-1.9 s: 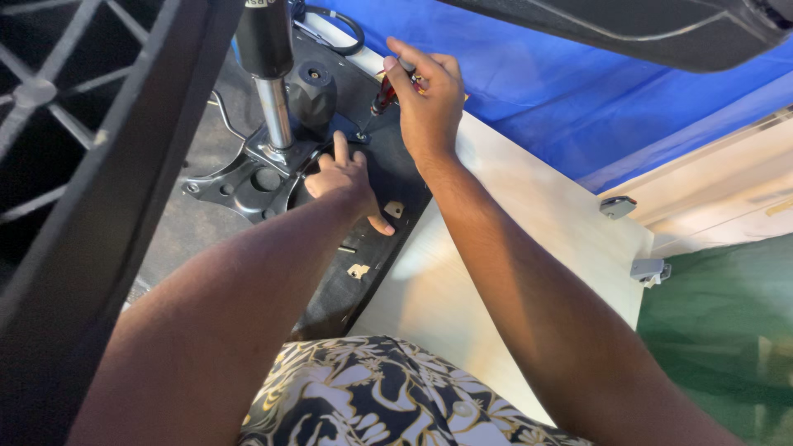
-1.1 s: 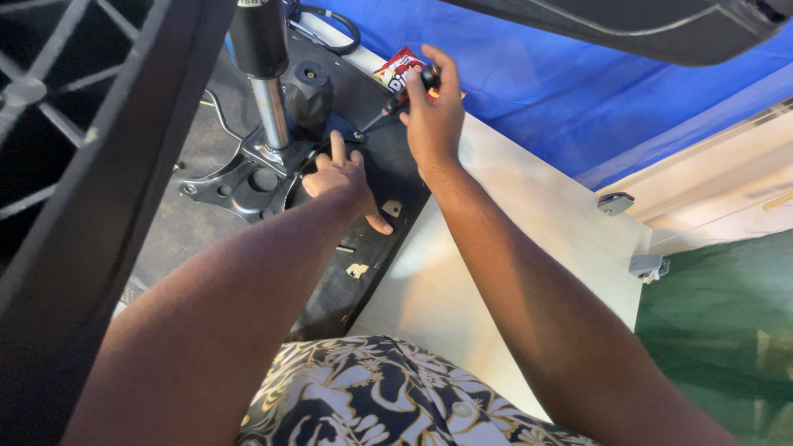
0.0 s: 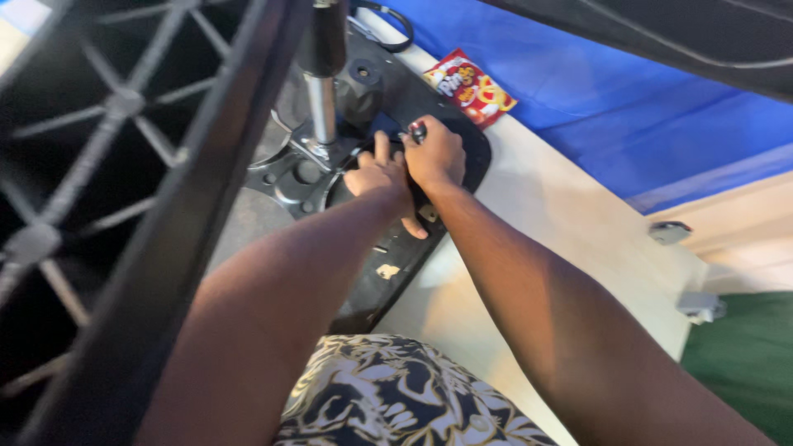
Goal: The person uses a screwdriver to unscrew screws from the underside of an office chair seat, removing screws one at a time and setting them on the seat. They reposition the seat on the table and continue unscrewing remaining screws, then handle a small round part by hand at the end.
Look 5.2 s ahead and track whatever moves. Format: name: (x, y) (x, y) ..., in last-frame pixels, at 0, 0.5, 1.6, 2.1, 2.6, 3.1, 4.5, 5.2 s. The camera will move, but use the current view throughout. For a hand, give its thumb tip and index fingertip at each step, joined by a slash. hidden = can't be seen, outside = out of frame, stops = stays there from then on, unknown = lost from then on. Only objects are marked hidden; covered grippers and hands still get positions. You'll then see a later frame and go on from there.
red and black screwdriver: (418, 131) (412, 124) (395, 117) (393, 116) (399, 115) (407, 104) (472, 235) (435, 192)
left hand: (419, 243)/(397, 148) (419, 244)/(396, 147) (422, 242)/(397, 149) (421, 241)/(398, 145) (422, 241)/(397, 152) (419, 240)/(398, 151) (422, 239)/(402, 189) (400, 255)/(408, 222)
right hand: (404, 136)/(415, 127) (396, 135)/(408, 122) (390, 132)/(407, 123) (395, 131)/(408, 123) (398, 132)/(412, 123) (399, 122)/(419, 115) (446, 219)/(452, 220) (429, 197)/(433, 186)

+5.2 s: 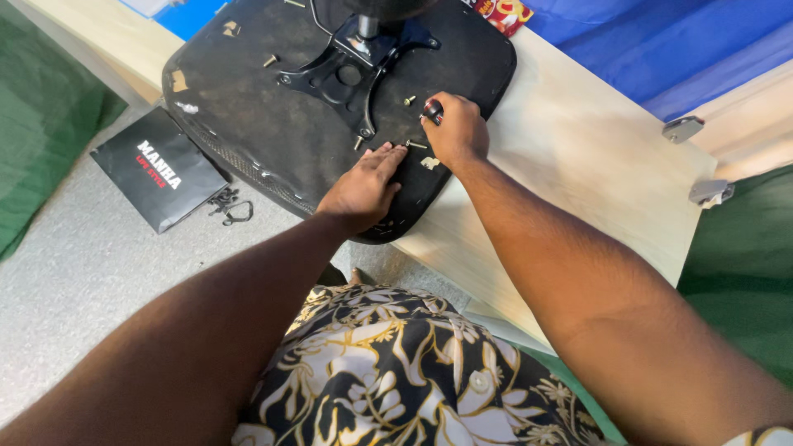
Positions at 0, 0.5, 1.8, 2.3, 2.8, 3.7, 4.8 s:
red and black screwdriver: (434, 113) (469, 137) (453, 156) (454, 157) (471, 164) (689, 133) (622, 230)
chair base with gas cylinder and mounting plate: (367, 30) (367, 30) (377, 41) (359, 83) (397, 8) (621, 158) (732, 148)
left hand: (394, 184)/(402, 146) (374, 176)/(402, 148) outside outside outside outside/(771, 9) (786, 158)/outside
right hand: (427, 118)/(432, 106) (451, 133)/(453, 131) (437, 161)/(447, 156) (433, 161)/(442, 160) (445, 163)/(461, 160) (668, 109)/(705, 90) (659, 158)/(656, 161)

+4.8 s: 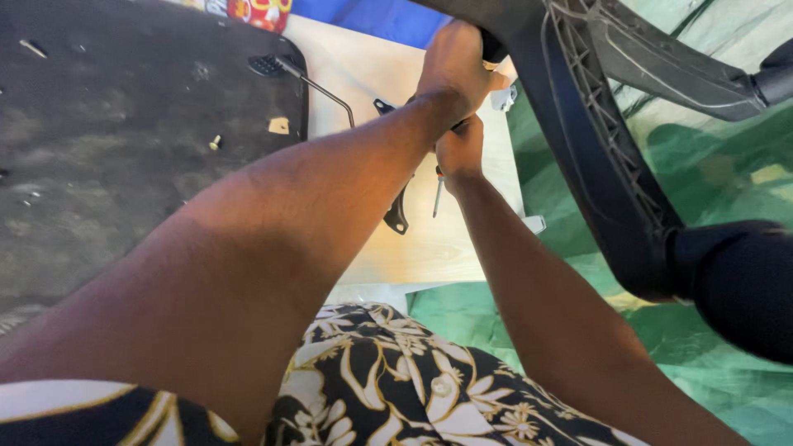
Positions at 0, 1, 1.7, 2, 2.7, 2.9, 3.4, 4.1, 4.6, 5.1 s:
red and black screwdriver: (439, 183) (489, 168) (502, 180) (489, 196) (321, 175) (313, 198) (325, 228) (296, 217) (296, 224) (348, 166)
chair base with gas cylinder and mounting plate: (477, 87) (524, 97) (534, 104) (512, 101) (461, 131) stops
long metal screw: (237, 190) (237, 190) (237, 190) (237, 190) (237, 190) (260, 184) (260, 195) (259, 211) (263, 210) (267, 208)
left hand: (505, 83)/(492, 37) (560, 79)/(543, 45) (560, 104)/(553, 57) (535, 119)/(518, 53) (276, 229)/(238, 174) (274, 231)/(240, 177) (273, 230)/(244, 183) (265, 221)/(265, 194) (273, 216)/(271, 193) (273, 214)/(267, 178)
right hand: (434, 114)/(435, 117) (480, 122)/(476, 118) (495, 125)/(493, 128) (490, 118)/(489, 121) (288, 182)/(294, 169) (274, 187)/(279, 173) (293, 188)/(299, 183) (277, 214)/(280, 205) (280, 223)/(274, 203) (350, 135)/(358, 105)

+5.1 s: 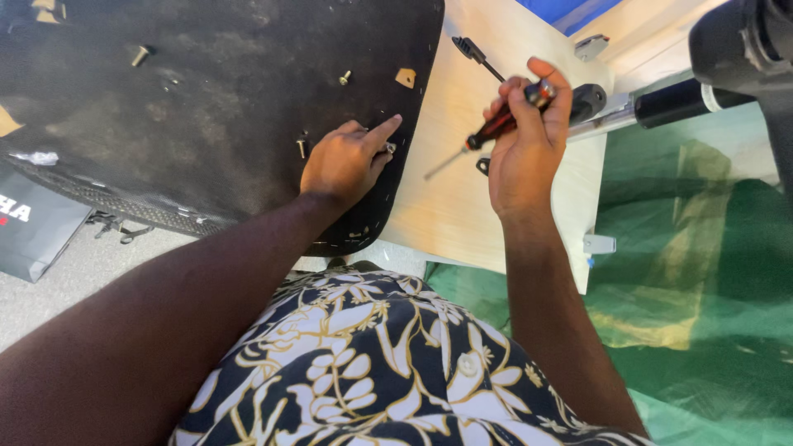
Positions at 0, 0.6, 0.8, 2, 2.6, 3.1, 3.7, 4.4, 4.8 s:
red and black screwdriver: (496, 125) (467, 113) (464, 115) (443, 116) (454, 103) (453, 102) (450, 104) (457, 96) (456, 100)
left hand: (389, 156)/(396, 117) (388, 156)/(394, 114) (390, 155)/(395, 114) (388, 157)/(392, 119) (390, 159)/(398, 125) (390, 159)/(392, 123) (389, 153)/(381, 144) stops
right hand: (515, 93)/(532, 62) (487, 90)/(501, 78) (483, 90)/(500, 76) (459, 101)/(484, 62) (488, 88)/(493, 53) (488, 93)/(484, 48) (477, 82)/(478, 51) (493, 82)/(489, 38) (496, 84)/(490, 43)

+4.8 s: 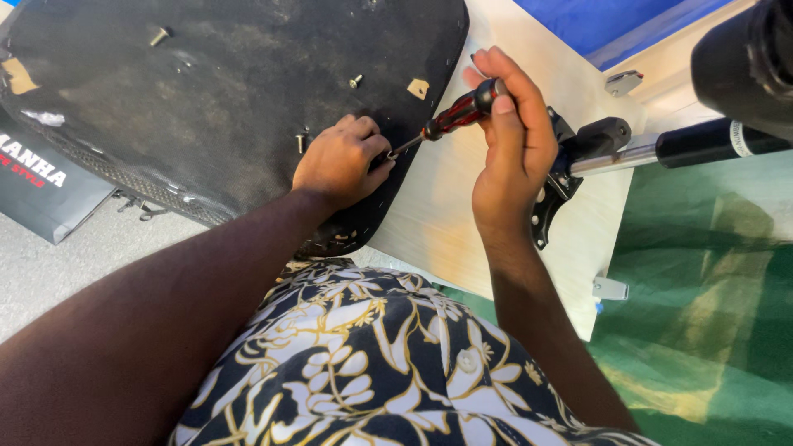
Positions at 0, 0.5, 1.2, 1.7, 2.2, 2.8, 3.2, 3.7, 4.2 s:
right hand: (500, 102)/(498, 59) (493, 103)/(505, 58) (483, 89)/(480, 57) (482, 95)/(476, 53) (479, 98)/(482, 52) (465, 99)/(475, 64) (474, 98)/(476, 57) (478, 90)/(485, 57) (472, 97)/(481, 62)

